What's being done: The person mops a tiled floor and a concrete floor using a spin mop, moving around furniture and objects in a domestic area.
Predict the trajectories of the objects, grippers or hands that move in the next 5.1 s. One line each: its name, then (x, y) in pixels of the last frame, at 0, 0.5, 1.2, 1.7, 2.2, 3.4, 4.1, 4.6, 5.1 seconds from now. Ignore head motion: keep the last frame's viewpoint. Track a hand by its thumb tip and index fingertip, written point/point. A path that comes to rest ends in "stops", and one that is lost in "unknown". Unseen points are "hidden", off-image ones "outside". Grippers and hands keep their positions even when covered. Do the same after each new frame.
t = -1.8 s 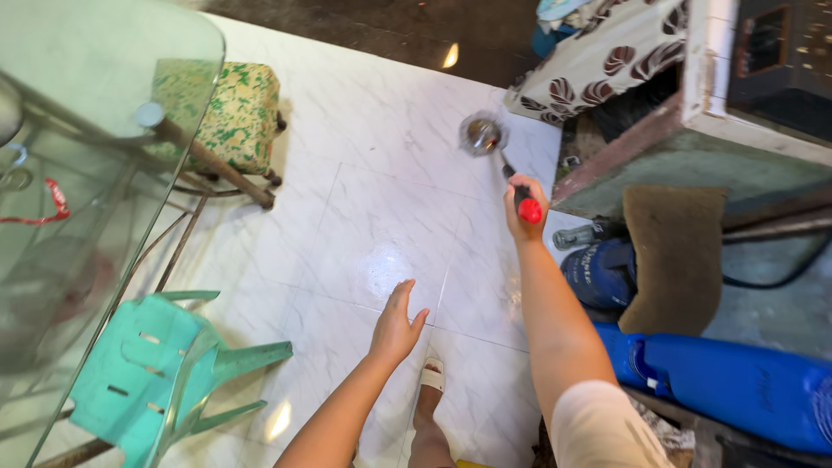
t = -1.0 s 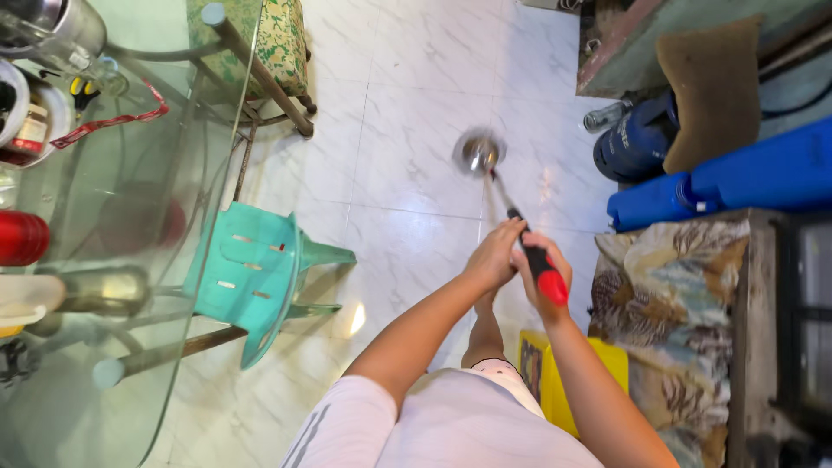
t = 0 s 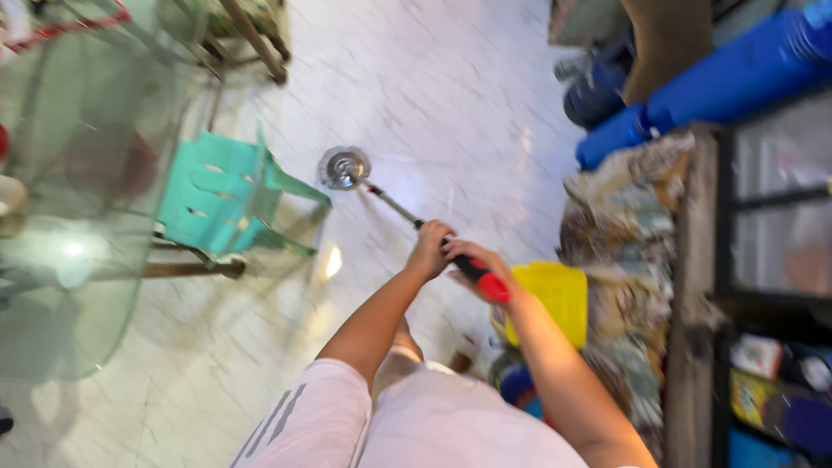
spin mop with red-tipped handle: (406, 214) (611, 308) (358, 328) (372, 377) outside (118, 457) outside outside outside
left hand: (452, 250)/(451, 236) (652, 363)/(648, 347) (423, 345)/(411, 336) (432, 394)/(429, 386) outside (205, 439)/(198, 427) outside outside outside
right hand: (450, 274)/(449, 257) (673, 402)/(692, 382) (410, 400)/(408, 396) outside outside outside outside outside outside

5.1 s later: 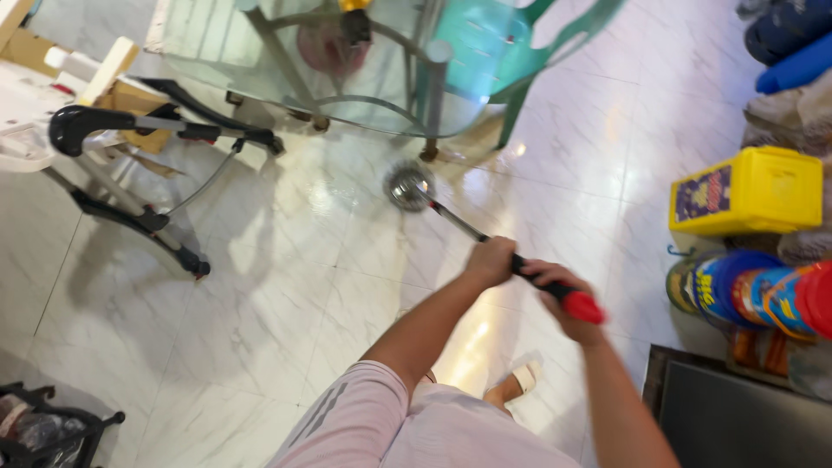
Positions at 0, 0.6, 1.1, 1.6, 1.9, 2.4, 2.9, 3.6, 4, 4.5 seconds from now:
spin mop with red-tipped handle: (467, 229) (368, 159) (496, 284) (666, 420) (704, 403) (566, 361) (291, 292) (227, 211) (269, 176) (279, 138)
white baby high chair: (85, 143) (85, 143) (85, 143) (85, 143) (85, 143) (85, 143) (85, 143) (85, 143) (85, 143) outside
left hand: (508, 262)/(508, 258) (402, 238)/(388, 199) (563, 336)/(557, 322) outside (595, 426)/(606, 382) (508, 402)/(513, 352) (356, 327)/(354, 315) (294, 225)/(289, 218) (327, 221)/(329, 200) (134, 136)/(99, 116)
right hand: (538, 291)/(540, 283) (389, 229)/(394, 210) (572, 370)/(580, 358) outside (693, 425)/(705, 433) (553, 368)/(569, 373) (301, 353)/(309, 344) (239, 261)/(235, 246) (244, 219)/(242, 208) (274, 205)/(287, 193)

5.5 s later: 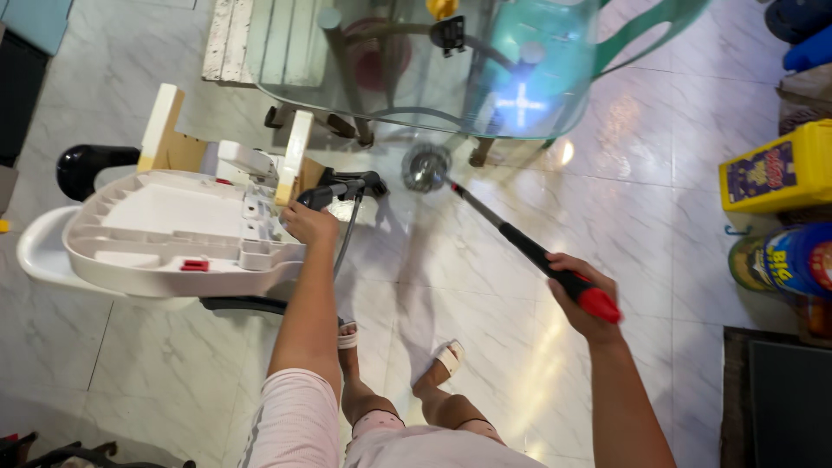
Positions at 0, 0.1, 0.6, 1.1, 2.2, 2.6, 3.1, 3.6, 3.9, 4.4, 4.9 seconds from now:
spin mop with red-tipped handle: (491, 217) (518, 233) (626, 301) (628, 281) (554, 208) (568, 237) (728, 426) outside outside (584, 433) outside
white baby high chair: (202, 227) (219, 229) (310, 220) (388, 164) stops
left hand: (324, 210)/(291, 203) (342, 216)/(311, 208) (443, 228)/(404, 214) (544, 245)/(520, 211) (531, 293)/(539, 256) (552, 303)/(564, 271) outside outside outside (580, 464)/(590, 447) outside
right hand: (549, 280)/(554, 267) (596, 294)/(605, 281) (698, 341)/(719, 347) (689, 333)/(700, 335) (543, 272)/(562, 258) (559, 305)/(578, 291) outside outside outside outside outside

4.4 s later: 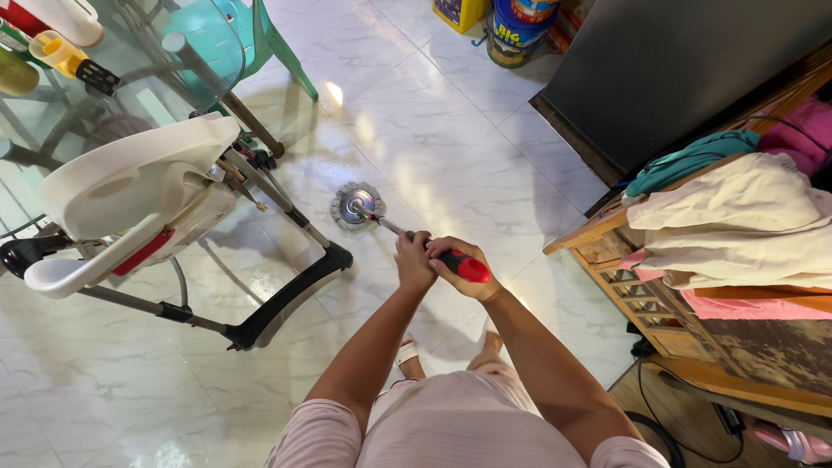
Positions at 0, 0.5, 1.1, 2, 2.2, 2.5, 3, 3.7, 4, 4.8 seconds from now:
spin mop with red-tipped handle: (394, 229) (558, 219) (600, 193) (436, 303) (415, 290) (490, 307) (570, 381) (359, 292) (325, 273) outside
left hand: (436, 253)/(430, 238) (590, 253)/(587, 235) (586, 267)/(581, 229) (492, 341)/(484, 335) (461, 325)/(460, 305) (534, 333)/(539, 310) (618, 429)/(613, 418) (400, 316)/(405, 305) (360, 294)/(357, 286) outside
right hand: (434, 264)/(435, 257) (606, 250)/(611, 243) (601, 236)/(612, 231) (485, 353)/(486, 349) (452, 355)/(455, 350) (530, 371)/(537, 363) (619, 456)/(627, 454) (362, 328)/(367, 317) (321, 321)/(322, 314) outside

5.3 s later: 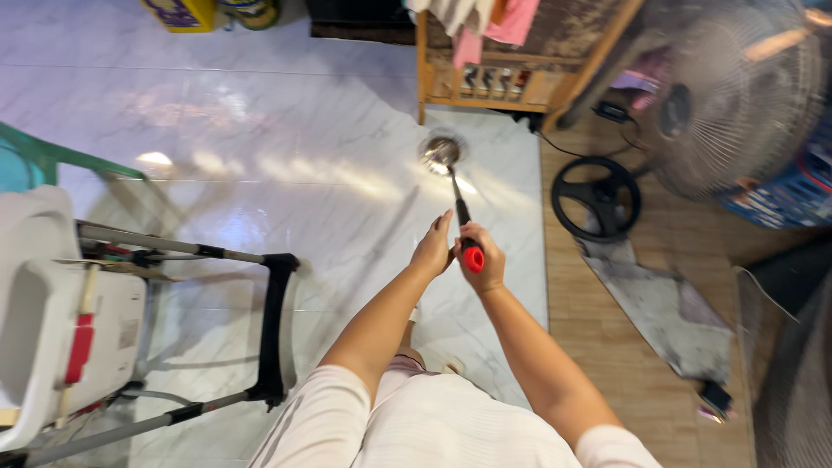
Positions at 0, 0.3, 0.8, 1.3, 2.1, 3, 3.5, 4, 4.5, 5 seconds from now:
spin mop with red-tipped handle: (458, 195) (454, 150) (517, 241) (545, 239) (467, 278) (374, 382) outside outside outside outside
left hand: (450, 249)/(446, 209) (412, 228)/(399, 195) (540, 296)/(550, 268) (530, 315)/(534, 281) (490, 341)/(499, 302) (433, 417)/(440, 407) outside outside outside outside
right hand: (458, 240)/(467, 234) (450, 204)/(460, 190) (538, 301)/(556, 285) (557, 272)/(563, 270) (488, 344)/(502, 325) outside/(424, 466) outside outside outside outside

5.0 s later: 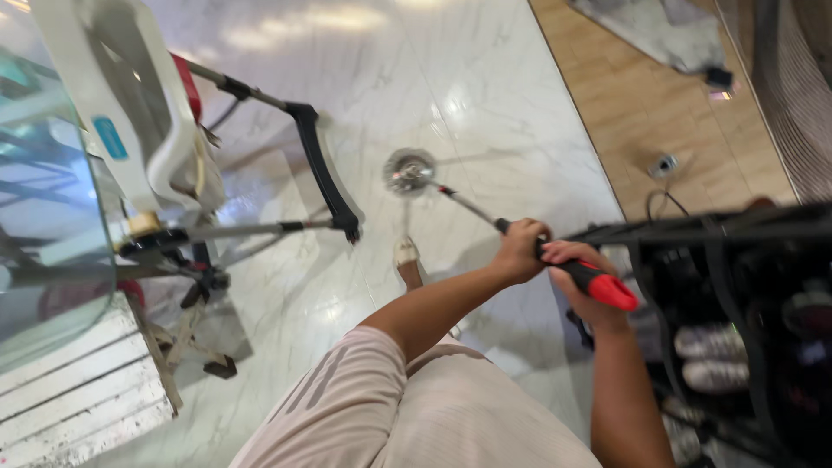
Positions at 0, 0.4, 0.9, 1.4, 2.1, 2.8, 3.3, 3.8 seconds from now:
spin mop with red-tipped handle: (484, 214) (536, 294) (385, 369) (224, 390) outside outside outside outside
left hand: (548, 255)/(547, 237) (592, 356)/(594, 336) (470, 400)/(464, 381) (294, 404)/(285, 396) outside outside outside outside
right hand: (554, 269)/(558, 262) (593, 381)/(600, 378) (466, 440)/(467, 437) outside/(262, 467) outside outside outside outside

